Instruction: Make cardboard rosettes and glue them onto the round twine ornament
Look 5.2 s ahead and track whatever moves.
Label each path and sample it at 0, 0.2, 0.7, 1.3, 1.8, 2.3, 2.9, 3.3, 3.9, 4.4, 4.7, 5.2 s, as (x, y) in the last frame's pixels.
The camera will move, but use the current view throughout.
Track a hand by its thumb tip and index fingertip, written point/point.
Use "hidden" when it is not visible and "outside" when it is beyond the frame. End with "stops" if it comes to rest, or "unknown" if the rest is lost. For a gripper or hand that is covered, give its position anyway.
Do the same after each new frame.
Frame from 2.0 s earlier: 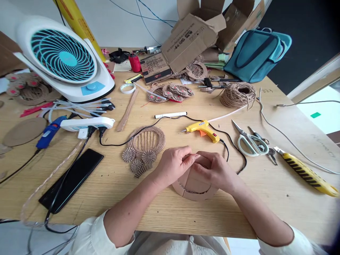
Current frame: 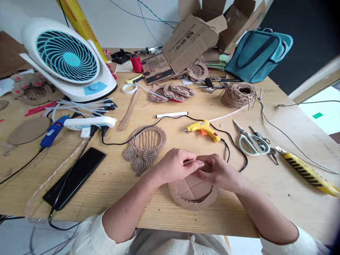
cardboard ring: (194, 183) (197, 182) (201, 174) (205, 181) (202, 186) (203, 188) (208, 178) (209, 173) (203, 155) (204, 151) (207, 137) (200, 141)
left hand: (201, 163)/(186, 170) (201, 163)/(188, 170) (196, 149)/(185, 160) (201, 161)/(186, 169) (204, 164)/(188, 169) (204, 159)/(190, 168) (195, 144)/(185, 157) (193, 142)/(184, 156) (184, 136)/(181, 149) (188, 138)/(187, 145) (185, 136)/(187, 138) (181, 133)/(187, 142)
right hand: (194, 177)/(196, 176) (196, 175)/(199, 175) (200, 165)/(194, 158) (196, 173)/(202, 175) (196, 177)/(203, 176) (198, 175)/(200, 173) (197, 165)/(198, 163) (198, 163)/(199, 160) (211, 145)/(205, 143) (213, 139)/(205, 142) (223, 148)/(214, 145) (216, 147)/(206, 140)

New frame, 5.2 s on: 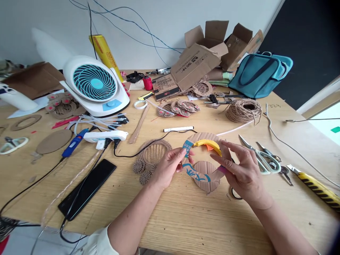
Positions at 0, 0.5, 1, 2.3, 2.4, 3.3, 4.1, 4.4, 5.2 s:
cardboard ring: (206, 157) (202, 157) (198, 159) (200, 167) (203, 155) (205, 152) (201, 146) (200, 147) (203, 156)
large white-handled scissors: (258, 154) (258, 154) (258, 154) (258, 154) (258, 154) (258, 154) (257, 153) (255, 142) (236, 154)
left hand: (188, 149)/(193, 157) (191, 152)/(189, 157) (182, 145)/(188, 154) (186, 148)/(187, 156) (182, 145)/(185, 147) (191, 152)/(193, 156) (191, 154)/(188, 150) (191, 155)/(188, 150) (191, 151)/(190, 150)
right hand: (223, 164)/(212, 156) (225, 163)/(215, 148) (217, 158)/(211, 156) (216, 156)/(208, 163) (220, 154)/(212, 157) (230, 151)/(219, 152) (258, 158)/(263, 159) (250, 153)/(249, 151) (218, 168)/(224, 166)

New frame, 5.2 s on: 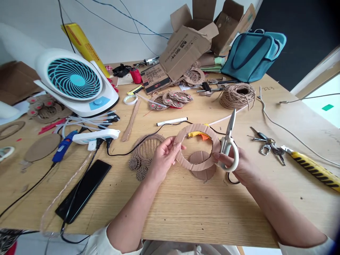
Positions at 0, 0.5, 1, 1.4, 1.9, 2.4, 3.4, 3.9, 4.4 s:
cardboard ring: (197, 147) (199, 140) (202, 135) (193, 130) (201, 138) (204, 137) (202, 138) (201, 136) (199, 138)
large white-handled scissors: (229, 141) (231, 142) (225, 148) (221, 155) (216, 172) (219, 172) (217, 171) stops
left hand: (183, 143)/(183, 142) (191, 150)/(190, 153) (196, 153)/(193, 154) (185, 146)/(183, 143) (187, 149)/(185, 149) (188, 151)/(186, 149) (187, 149)/(185, 149) (189, 150)/(186, 147) (190, 151)/(187, 148)
right hand: (212, 156)/(219, 155) (213, 151)/(213, 147) (206, 157)/(206, 158) (216, 162)/(219, 169) (213, 180)/(216, 185) (216, 179)/(217, 182) (214, 181)/(216, 185) (213, 181)/(213, 187) (211, 180)/(219, 187)

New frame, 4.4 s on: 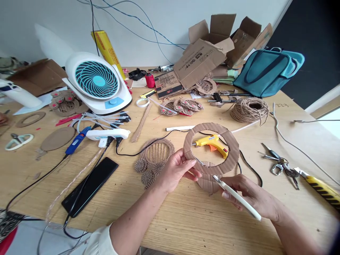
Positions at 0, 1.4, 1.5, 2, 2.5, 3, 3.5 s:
cardboard ring: (211, 149) (214, 150) (214, 150) (211, 145) (214, 148) (214, 151) (205, 140)
large white-handled scissors: (224, 186) (226, 186) (225, 185) (221, 182) (227, 185) (227, 186) (227, 173)
left hand: (200, 161)/(196, 157) (199, 160)/(197, 161) (199, 159)/(197, 160) (199, 158)/(196, 158) (199, 158)/(198, 157) (201, 159)/(197, 160) (195, 153)/(193, 151)
right hand: (218, 194)/(226, 202) (219, 199)/(223, 200) (219, 199)/(223, 201) (216, 192)/(230, 200) (221, 193)/(226, 200) (221, 194)/(230, 201) (222, 176)/(222, 186)

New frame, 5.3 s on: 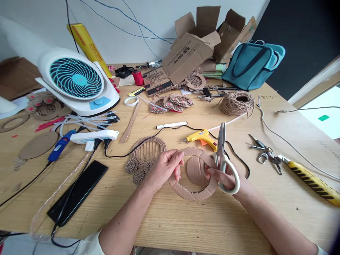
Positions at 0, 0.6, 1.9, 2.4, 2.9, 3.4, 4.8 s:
cardboard ring: (193, 174) (183, 173) (188, 174) (190, 167) (181, 178) (181, 181) (180, 184)
large white-handled scissors: hidden (212, 164) (226, 156) (222, 157) (216, 164) (213, 173) (215, 176)
left hand: (185, 153)/(183, 166) (185, 160)/(188, 160) (184, 154)/(180, 160) (178, 149)/(180, 155) (188, 164)/(187, 164) (189, 169)/(193, 166) (188, 173)/(194, 169)

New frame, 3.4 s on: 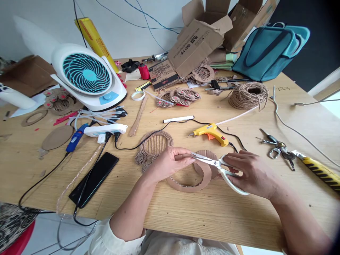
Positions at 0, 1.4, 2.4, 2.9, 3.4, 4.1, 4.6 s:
cardboard ring: (189, 172) (187, 175) (189, 175) (195, 160) (199, 168) (200, 160) (202, 169)
large white-handled scissors: (220, 166) (223, 169) (224, 169) (225, 151) (231, 149) (237, 147) (232, 151)
left hand: (196, 161)/(200, 158) (195, 165)/(201, 161) (197, 166)/(201, 164) (185, 140)/(182, 148) (191, 142)/(195, 156) (184, 138)/(183, 156) (192, 146)/(194, 155)
right hand: (222, 172)/(231, 175) (223, 176)/(236, 179) (222, 175)/(233, 179) (209, 164)/(210, 165) (216, 158)/(215, 158) (219, 156)/(217, 151) (214, 163)/(218, 161)

